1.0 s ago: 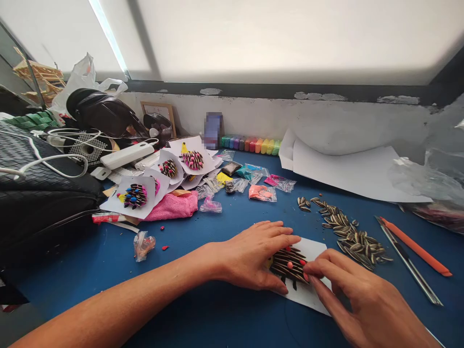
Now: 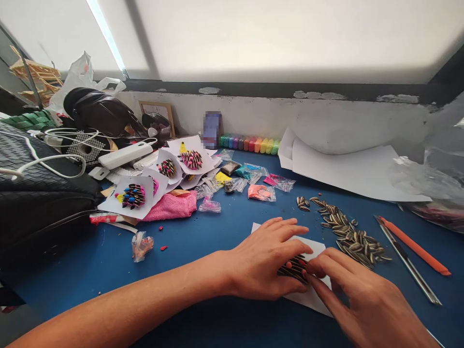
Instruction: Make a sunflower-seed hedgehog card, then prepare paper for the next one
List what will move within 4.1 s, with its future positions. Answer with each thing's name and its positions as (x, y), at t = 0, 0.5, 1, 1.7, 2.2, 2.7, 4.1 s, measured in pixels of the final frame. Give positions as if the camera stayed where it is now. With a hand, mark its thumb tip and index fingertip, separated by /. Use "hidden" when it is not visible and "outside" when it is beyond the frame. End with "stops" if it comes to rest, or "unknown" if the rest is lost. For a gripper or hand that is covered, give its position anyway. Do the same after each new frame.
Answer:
sunflower-seed hedgehog card: (297, 268) (301, 266) (301, 266) (307, 267) (307, 267) (305, 266) (298, 270)
left hand: (306, 297)/(312, 256) (303, 285)/(312, 282) (305, 278)/(306, 281) (305, 275)/(305, 278) (304, 271)/(305, 274) (299, 275)/(307, 279) (292, 291)/(303, 241)
right hand: (311, 275)/(305, 277) (311, 274)/(309, 279) (312, 272)/(310, 280) (317, 280)/(308, 286) (316, 282)/(298, 277) (314, 279)/(312, 285) (322, 271)/(320, 275)

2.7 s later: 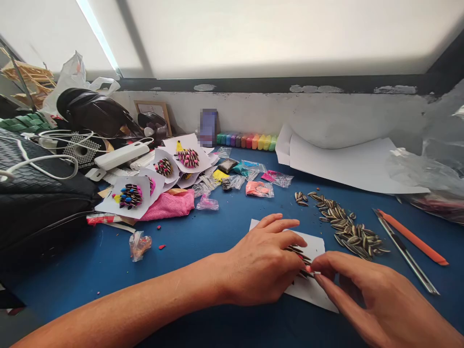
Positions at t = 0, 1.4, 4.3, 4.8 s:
left hand: (296, 269)/(305, 273) (290, 286)/(301, 235) (268, 253)/(257, 251) (269, 254)/(266, 248)
right hand: (312, 273)/(310, 278) (320, 265)/(317, 269) unknown

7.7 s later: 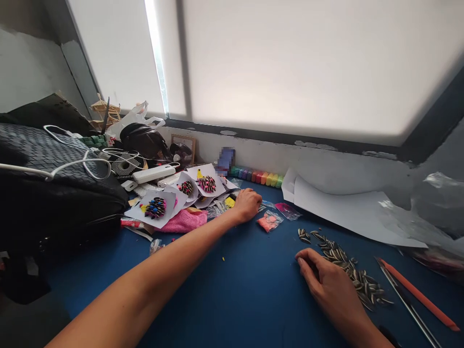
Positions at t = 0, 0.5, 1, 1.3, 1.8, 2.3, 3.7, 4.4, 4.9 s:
bag of coral clay: (269, 222) (269, 222) (269, 222) (269, 222) (269, 222) (269, 222) (279, 205) (275, 206) (275, 206)
bag of blue clay: (266, 204) (278, 207) (260, 203) (259, 214) (266, 213) (236, 214) stops
bag of yellow clay: (230, 202) (230, 202) (230, 202) (230, 202) (230, 202) hidden (285, 210) stops
clear bag of dark clay: hidden hidden hidden hidden (245, 212) (232, 212) stops
left hand: (267, 203)/(264, 197) (277, 208)/(273, 207) (254, 205)/(257, 205) (254, 232)/(257, 227) (269, 231)/(266, 222) (243, 212)/(241, 202) (280, 220)/(291, 213) (249, 215)/(247, 205) (260, 217)/(259, 208)

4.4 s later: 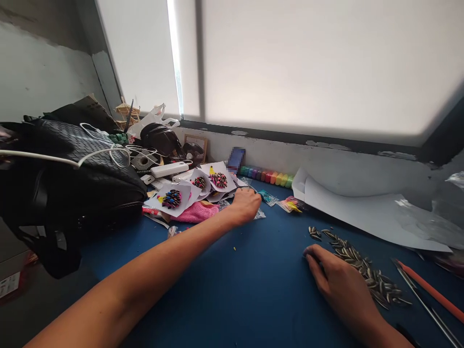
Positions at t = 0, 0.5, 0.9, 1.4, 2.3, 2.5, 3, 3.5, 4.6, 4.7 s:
pile of sunflower seeds: (363, 270) (363, 270) (363, 270) (363, 270) (363, 270) (363, 270) (363, 270) (370, 275) (329, 244) (328, 243)
left hand: (260, 211)/(258, 202) (271, 214)/(270, 206) (287, 207)/(288, 202) (284, 212)/(290, 215) (304, 221)/(303, 219) (315, 236)/(313, 227) (314, 237)/(313, 232) (331, 256)/(332, 241) (324, 244)/(320, 252) (323, 243)/(320, 251)
right hand: (307, 255)/(304, 261) (307, 254)/(303, 261) (308, 254)/(303, 261) (331, 228)/(334, 226) (307, 216)/(311, 222) (280, 220)/(289, 231) (221, 236)/(211, 215) (322, 268)/(302, 245) (320, 243)/(322, 231) (318, 240)/(320, 229)

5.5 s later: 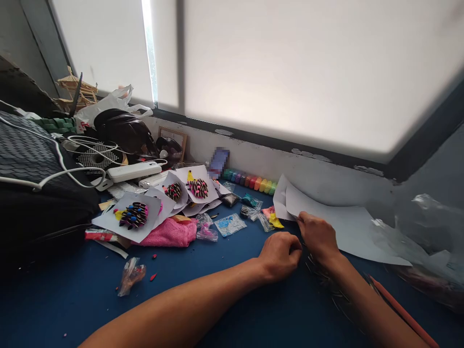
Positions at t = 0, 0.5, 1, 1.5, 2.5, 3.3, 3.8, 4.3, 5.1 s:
white paper sheet: (341, 226) (341, 224) (348, 219) (340, 223) hidden outside outside (296, 302) (290, 299)
left hand: (298, 252)/(303, 256) (296, 244)/(301, 242) (300, 210)/(293, 209) (302, 208)/(296, 207) (341, 322)/(379, 319) (224, 291)/(233, 284) (216, 312)/(237, 294) unknown
right hand: (293, 224)/(296, 216) (303, 223)/(306, 217) unknown

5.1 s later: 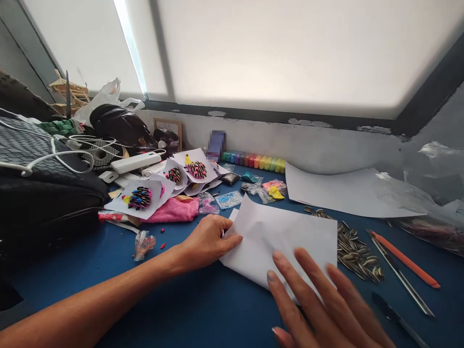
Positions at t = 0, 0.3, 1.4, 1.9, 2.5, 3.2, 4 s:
white paper sheet: (281, 244) (267, 247) (268, 244) (316, 258) (298, 321) (287, 278) (297, 276)
left hand: (241, 236)/(231, 248) (236, 238)/(245, 215) (258, 280)/(264, 245) (256, 244)/(254, 254) (302, 255)/(299, 261) (273, 238)/(260, 240) (256, 215)/(256, 205)
right hand: (273, 312)/(260, 268) (277, 297)/(270, 262) (310, 289)/(288, 275) unknown

